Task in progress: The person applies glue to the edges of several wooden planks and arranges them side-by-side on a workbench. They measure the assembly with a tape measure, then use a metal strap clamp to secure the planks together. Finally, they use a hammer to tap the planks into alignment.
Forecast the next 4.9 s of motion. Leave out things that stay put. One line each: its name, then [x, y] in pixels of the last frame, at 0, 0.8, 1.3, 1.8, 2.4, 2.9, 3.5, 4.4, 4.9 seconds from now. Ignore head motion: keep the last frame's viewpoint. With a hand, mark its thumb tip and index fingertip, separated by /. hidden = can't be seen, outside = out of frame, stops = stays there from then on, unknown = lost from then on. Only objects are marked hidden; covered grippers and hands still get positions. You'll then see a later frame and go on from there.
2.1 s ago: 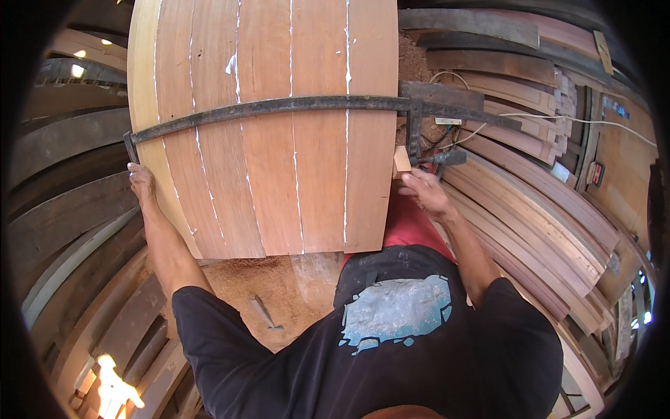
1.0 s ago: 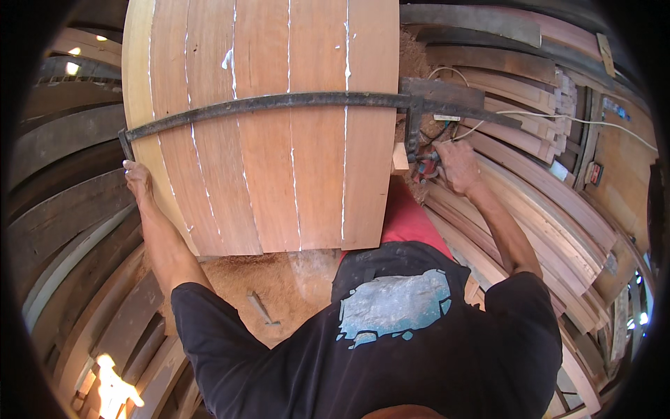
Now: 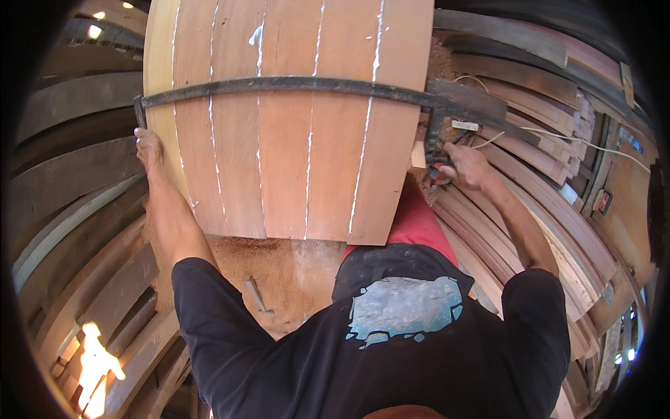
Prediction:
left hand: [137, 127]/[144, 141] [309, 234]/[314, 235] [339, 231]/[336, 217] [338, 223]/[334, 211] [339, 222]/[337, 211] [338, 220]/[337, 211] [337, 222]/[334, 212] [328, 225]/[327, 216] [338, 219]/[336, 213]
right hand: [445, 172]/[451, 155] [448, 163]/[453, 150] [444, 167]/[446, 149] [446, 168]/[448, 156] [445, 166]/[447, 151] [446, 165]/[450, 152] [444, 167]/[447, 155] [445, 165]/[445, 157] [423, 164]/[409, 157]

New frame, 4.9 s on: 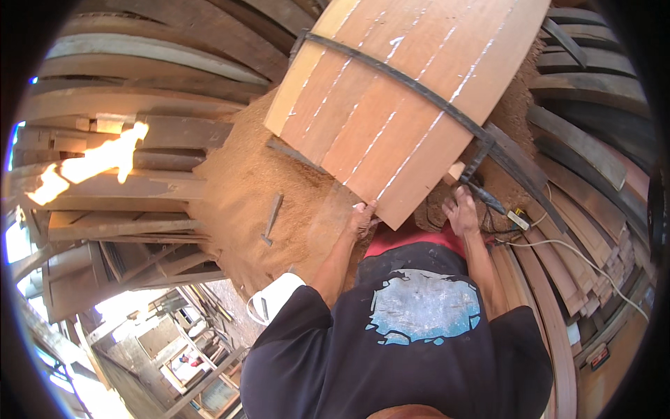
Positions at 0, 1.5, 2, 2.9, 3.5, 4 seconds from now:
left hand: [375, 200]/[377, 200] [378, 204]/[380, 197] [373, 204]/[376, 200] [369, 204]/[369, 206] [342, 185]/[349, 183] [345, 181]/[351, 180]
right hand: [460, 190]/[454, 187] [446, 170]/[446, 173] [477, 199]/[485, 193] [476, 206]/[482, 202] [479, 201]/[486, 190] [482, 206]/[489, 201]

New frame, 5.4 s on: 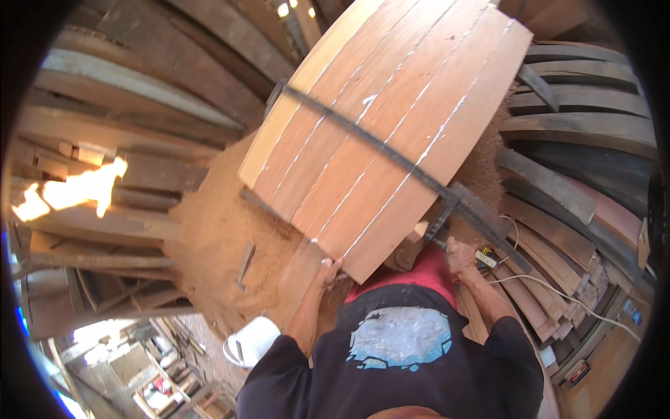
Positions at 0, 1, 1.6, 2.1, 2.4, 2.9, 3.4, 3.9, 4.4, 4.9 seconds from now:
wooden-handled hammer: [245, 267] [245, 267] [243, 271] [252, 277] [244, 270] [276, 255] [333, 250] [378, 268] [378, 262] [377, 257]
metal try square with dark handle: [263, 206] [263, 206] [263, 206] [263, 206] [263, 206] [262, 212] [245, 270] stops
left hand: [341, 259]/[342, 256] [351, 251]/[350, 254] [369, 250]/[363, 241] [359, 245]/[361, 245] [312, 224]/[321, 224] [300, 216]/[304, 217] [282, 279]/[277, 277] [348, 245]/[348, 241] [352, 238]/[351, 240] [350, 241]/[345, 241]
right hand: [448, 252]/[452, 248] [359, 224]/[366, 219] [265, 260]/[257, 252] [271, 279]/[276, 272] [273, 280]/[277, 267] [305, 272]/[314, 261] [360, 269]/[366, 255] [399, 278]/[405, 266] [397, 272]/[408, 265] [398, 269]/[405, 260]

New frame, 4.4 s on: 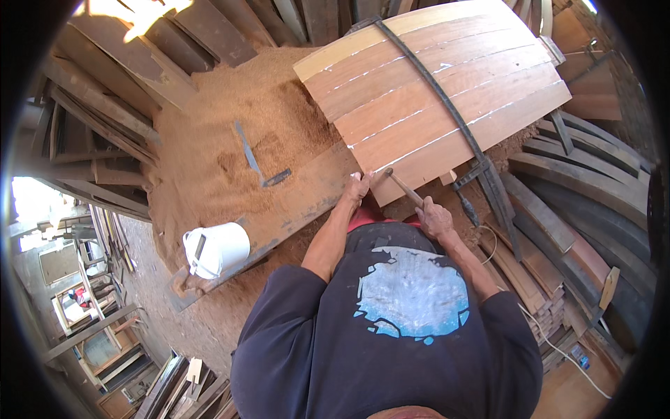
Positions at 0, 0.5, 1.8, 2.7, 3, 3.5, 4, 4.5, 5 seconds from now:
wooden-handled hammer: [406, 190] [408, 184] [387, 153] [384, 148] [368, 126] [370, 131] [360, 114] [343, 96] [330, 78]
left hand: [369, 173]/[363, 178] [372, 171]/[359, 175] [355, 154]/[351, 160] [348, 141]/[339, 151] [339, 127]/[340, 130] [342, 129]/[340, 134] [330, 121]/[328, 129] [326, 109]/[325, 117] [311, 89]/[313, 94]
right hand: [416, 209]/[427, 207] [419, 206]/[428, 201] [396, 173]/[399, 166] [396, 169]/[401, 171] [381, 145]/[384, 147] [381, 150]/[388, 156] [371, 137]/[381, 145] [354, 114]/[364, 117] [341, 98]/[351, 99]

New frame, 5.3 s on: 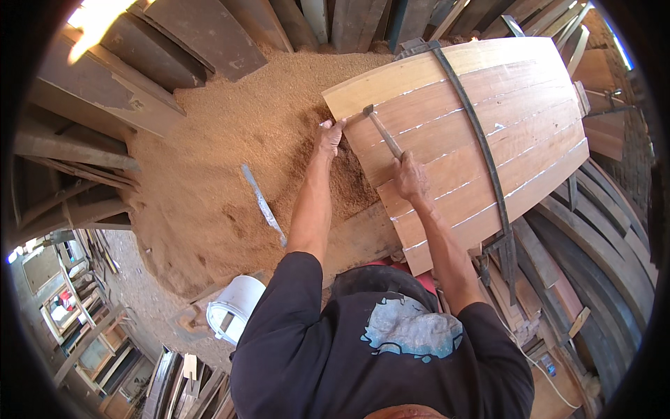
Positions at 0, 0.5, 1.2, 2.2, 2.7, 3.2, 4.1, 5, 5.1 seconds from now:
wooden-handled hammer: [385, 135] [383, 127] [393, 129] [416, 178] [415, 191] [417, 200] [360, 248] [358, 257] [358, 257]
left hand: [347, 115]/[345, 115] [348, 117]/[342, 120] [347, 119]/[341, 122] [356, 142]/[347, 148] [365, 154]/[364, 158] [379, 179]/[370, 168] [372, 172]/[368, 164] [389, 234]/[382, 233] [390, 234]/[384, 234]
right hand: [396, 160]/[405, 161] [395, 156]/[404, 159] [394, 160]/[405, 162] [421, 206]/[429, 207] [419, 224]/[427, 223] [418, 235]/[427, 236] [380, 274]/[384, 268] [469, 268]/[474, 265] [470, 269]/[474, 266]

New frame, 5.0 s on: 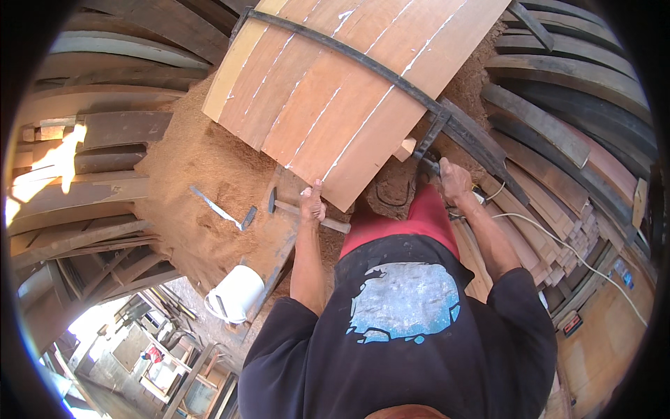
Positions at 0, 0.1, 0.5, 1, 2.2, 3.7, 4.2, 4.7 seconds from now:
wooden-handled hammer: [305, 214] [305, 214] [305, 214] [305, 214] [388, 208] [349, 180] [365, 181] [377, 175]
left hand: [319, 179]/[320, 182] [319, 179]/[321, 182] [318, 179]/[321, 177] [320, 180]/[322, 178] [329, 168]/[332, 168] [329, 167]/[329, 167] [331, 169]/[330, 170] [311, 159]/[314, 159]
right hand: [441, 176]/[446, 170] [442, 177]/[445, 171] [435, 175]/[443, 165] [436, 176]/[443, 167] [413, 229]/[420, 215] [369, 210]/[382, 205] [384, 208]/[396, 205] [386, 205]/[400, 203]

